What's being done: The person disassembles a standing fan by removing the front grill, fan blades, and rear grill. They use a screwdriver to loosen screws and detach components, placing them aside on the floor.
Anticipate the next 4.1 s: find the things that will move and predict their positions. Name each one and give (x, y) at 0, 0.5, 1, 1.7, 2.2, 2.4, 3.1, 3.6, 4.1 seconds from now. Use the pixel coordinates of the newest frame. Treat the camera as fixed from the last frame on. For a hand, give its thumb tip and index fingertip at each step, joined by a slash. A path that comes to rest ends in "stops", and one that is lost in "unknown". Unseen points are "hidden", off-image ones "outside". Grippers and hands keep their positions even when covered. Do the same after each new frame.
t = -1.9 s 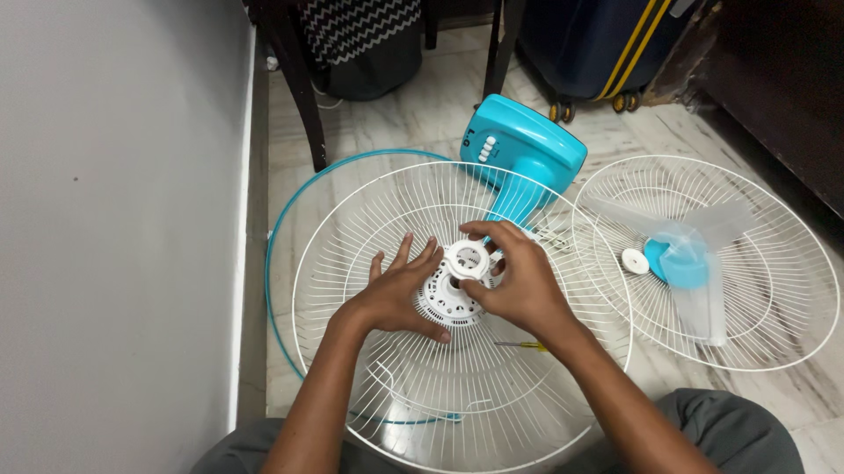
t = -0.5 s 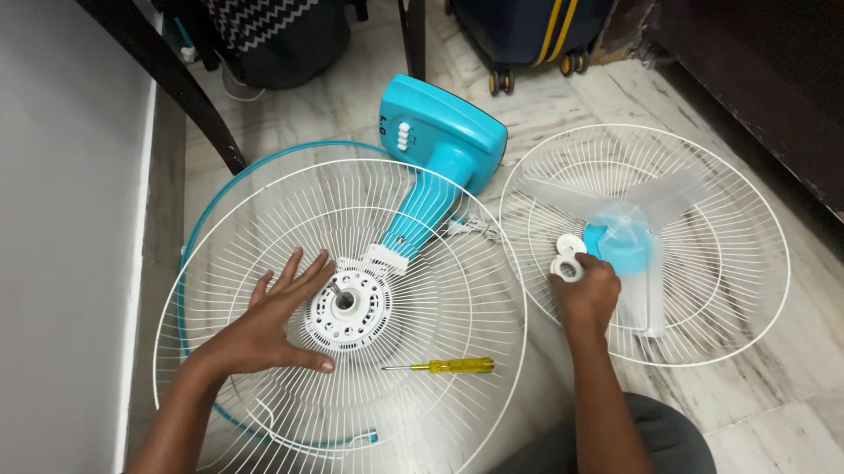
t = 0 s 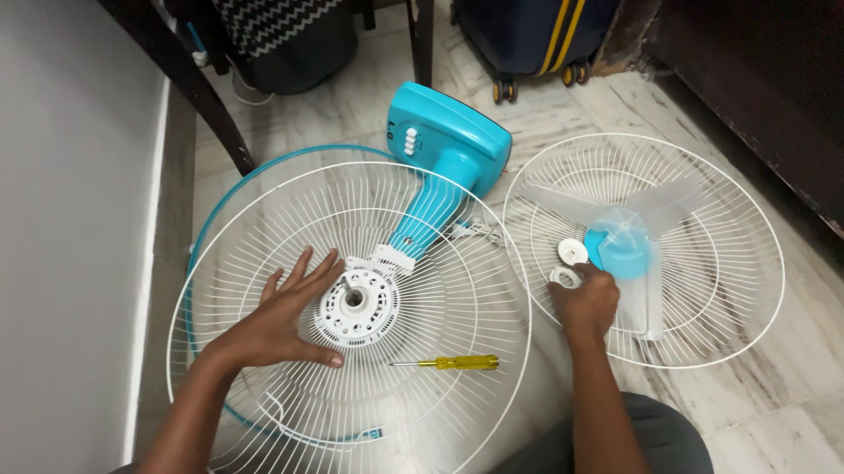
yellow screwdriver: (454, 362) (454, 362) (463, 357) (577, 266) (510, 322) (499, 309) (489, 321) stops
white rear fan grill with perforated hub: (355, 304) (372, 301) (378, 301) (372, 302) (369, 302) (369, 303) (370, 299) (369, 298) (373, 282)
left hand: (338, 374)/(343, 262) (350, 369)/(341, 263) (293, 285)/(275, 251) (320, 309)/(316, 272) (327, 321)/(325, 279) (327, 322)/(326, 278) (180, 270)/(145, 270) (181, 271)/(223, 285) (152, 252)/(210, 263)
right hand: (552, 285)/(577, 266) (520, 255)/(518, 255) (456, 386)/(455, 351) (564, 269)/(579, 255) (501, 314)/(505, 310) (494, 312)/(498, 304) (553, 247)/(517, 260) (523, 260)/(501, 254) (548, 244)/(523, 238)

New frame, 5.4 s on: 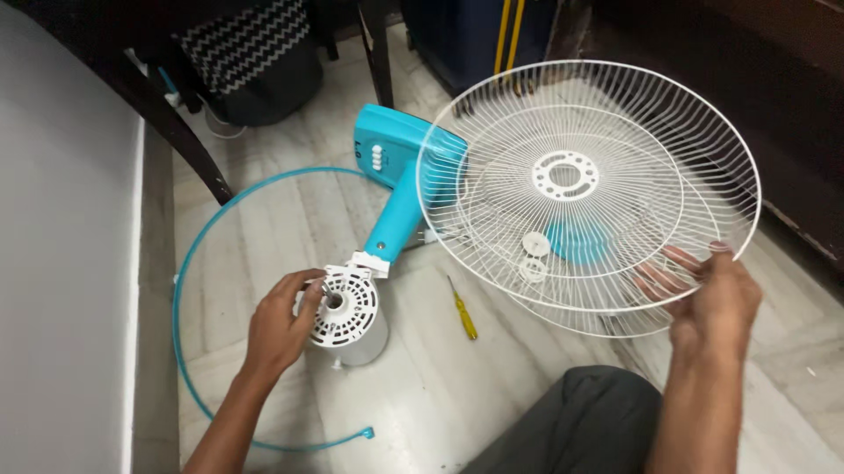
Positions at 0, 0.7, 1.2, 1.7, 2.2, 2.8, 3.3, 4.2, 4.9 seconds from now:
yellow screwdriver: (463, 312) (463, 312) (463, 312) (463, 312) (446, 289) (437, 267) (411, 272) (416, 300) (436, 290)
white rear fan grill with perforated hub: (566, 178) (592, 222) (589, 227) stops
teal fan body with white motor: (398, 217) (406, 214) (407, 214) (405, 216) (394, 214) (394, 243) (402, 261) (411, 286) (430, 281)
left hand: (317, 285)/(320, 275) (337, 296)/(326, 279) (344, 299)/(326, 279) (350, 305)/(325, 285) (368, 331)/(309, 271) (315, 362)/(313, 273) (299, 371)/(319, 283) (280, 364)/(304, 277) (311, 349)/(325, 274)
right hand: (722, 249)/(704, 249) (704, 303)/(699, 295) (685, 290)/(678, 288) (649, 267)/(707, 275) (442, 314)/(457, 298) (444, 278)/(443, 278) (426, 291)/(402, 252) (428, 304)/(414, 264) (444, 298)/(439, 258)

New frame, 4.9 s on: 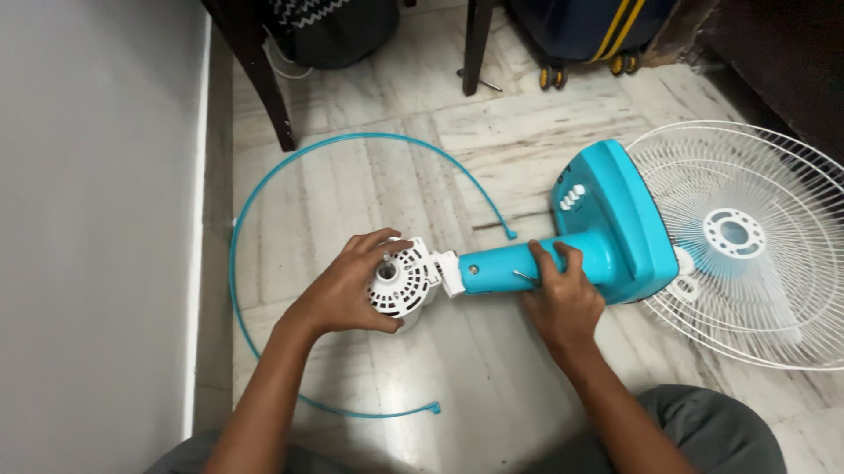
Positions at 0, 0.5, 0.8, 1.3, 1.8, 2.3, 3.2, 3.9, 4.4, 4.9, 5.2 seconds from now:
yellow screwdriver: (526, 278) (485, 289) (479, 285) (465, 292) (450, 290) (449, 292) (438, 290) (424, 294) (420, 280) (411, 284) (407, 285)
teal fan body with white motor: (521, 267) (529, 271) (527, 274) (542, 279) (532, 279) (531, 277) (530, 280) stops
left hand: (391, 326)/(410, 246) (401, 329)/(395, 240) (400, 338)/(393, 252) (411, 376)/(407, 269) (386, 301)/(415, 274) stops
right hand: (531, 286)/(534, 242) (491, 300)/(478, 281) (477, 297)/(474, 275) (462, 300)/(465, 284) (452, 297)/(452, 293) (449, 299)/(451, 292) (434, 297)/(439, 293) (418, 315)/(420, 302) (417, 292)/(432, 280) (420, 300)/(406, 253) (424, 301)/(402, 258)

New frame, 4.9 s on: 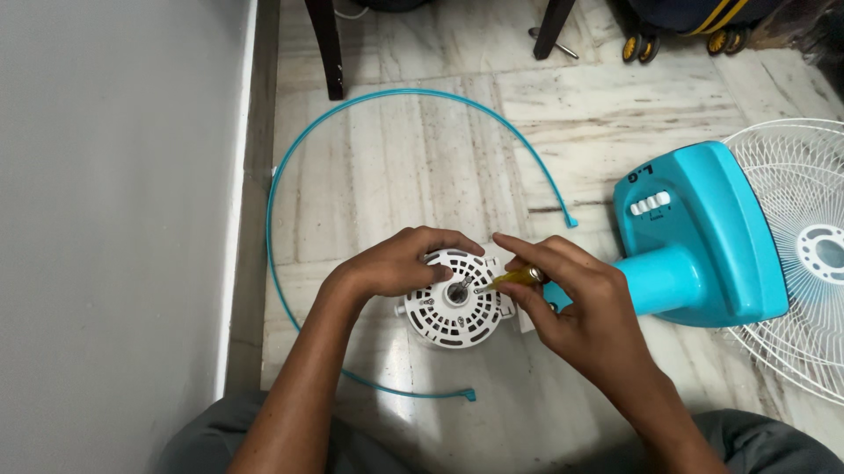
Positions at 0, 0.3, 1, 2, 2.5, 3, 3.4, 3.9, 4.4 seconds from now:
yellow screwdriver: (514, 278) (510, 280) (509, 279) (510, 278) (497, 280) (507, 282) (501, 279) (494, 277) (507, 272)
right hand: (503, 291)/(497, 235) (509, 293)/(494, 241) (504, 282)/(521, 255) (498, 284)/(521, 250) (507, 290)/(500, 261) (493, 287)/(511, 253) (501, 289)/(513, 260) (496, 293)/(493, 255) (506, 276)/(514, 236)

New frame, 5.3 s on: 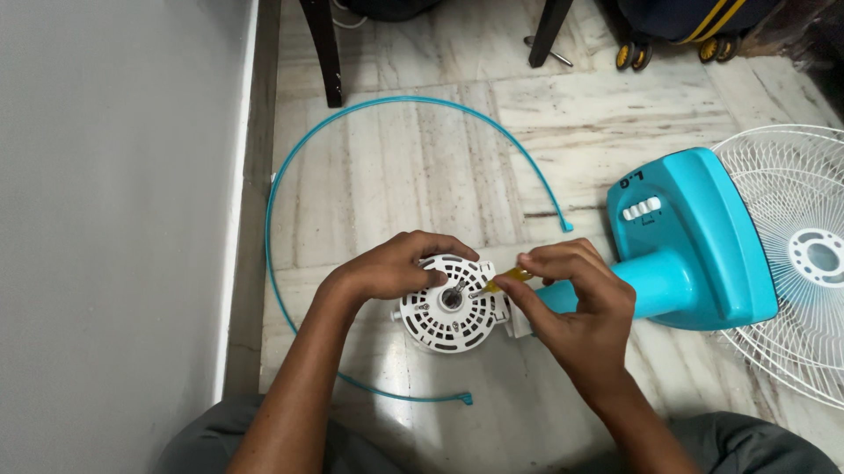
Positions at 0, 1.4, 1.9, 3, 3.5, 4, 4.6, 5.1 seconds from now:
yellow screwdriver: (508, 278) (498, 275) (492, 290) (499, 280) (508, 293) (491, 291) (497, 281) (500, 293)
right hand: (504, 285)/(522, 264) (517, 280)/(510, 257) (478, 296)/(498, 277) (505, 283)/(523, 249) (493, 291)/(523, 280) (502, 300)/(494, 273) (504, 290)/(521, 262) (491, 297)/(524, 286)

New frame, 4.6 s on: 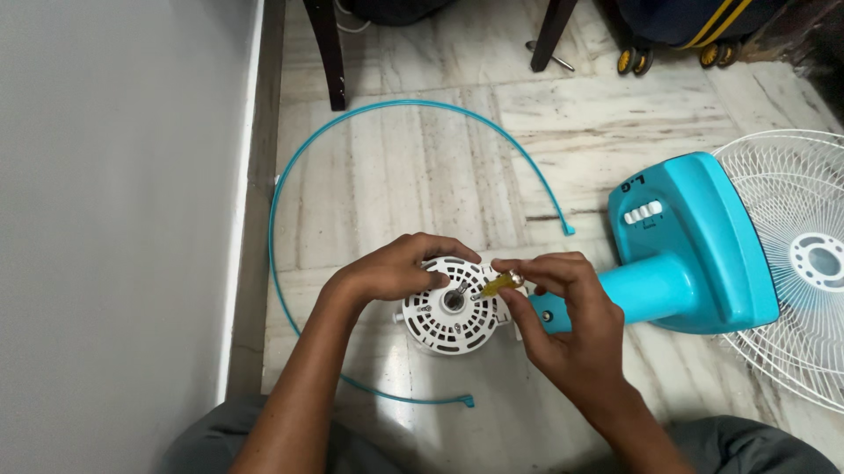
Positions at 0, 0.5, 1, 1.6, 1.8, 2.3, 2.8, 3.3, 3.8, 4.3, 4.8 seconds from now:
yellow screwdriver: (498, 283) (502, 295) (495, 287) (497, 283) (497, 280) (498, 282) (498, 282) (497, 288) (553, 278) (570, 278) (571, 291)
teal fan body with white motor: (622, 291) (621, 289) (619, 291) (622, 291) (621, 290) (620, 292) (620, 291) (620, 294) (654, 292) (658, 298) (650, 303)
left hand: (442, 286)/(475, 264) (441, 285)/(476, 262) (444, 285)/(477, 262) (444, 285)/(477, 262) (444, 286)/(477, 263) (442, 287)/(477, 262) (443, 286)/(478, 260) (460, 326)/(462, 292) (464, 309)/(459, 294) (463, 302)/(470, 283) (469, 311)/(462, 294)
right hand: (506, 292)/(523, 264) (493, 299)/(525, 288) (507, 296)/(500, 273) (505, 290)/(517, 271) (509, 288)/(516, 263) (508, 294)/(514, 269) (497, 295)/(513, 274) (489, 299)/(513, 281) (567, 286)/(576, 238) (585, 282)/(585, 234) (576, 293)/(569, 242)

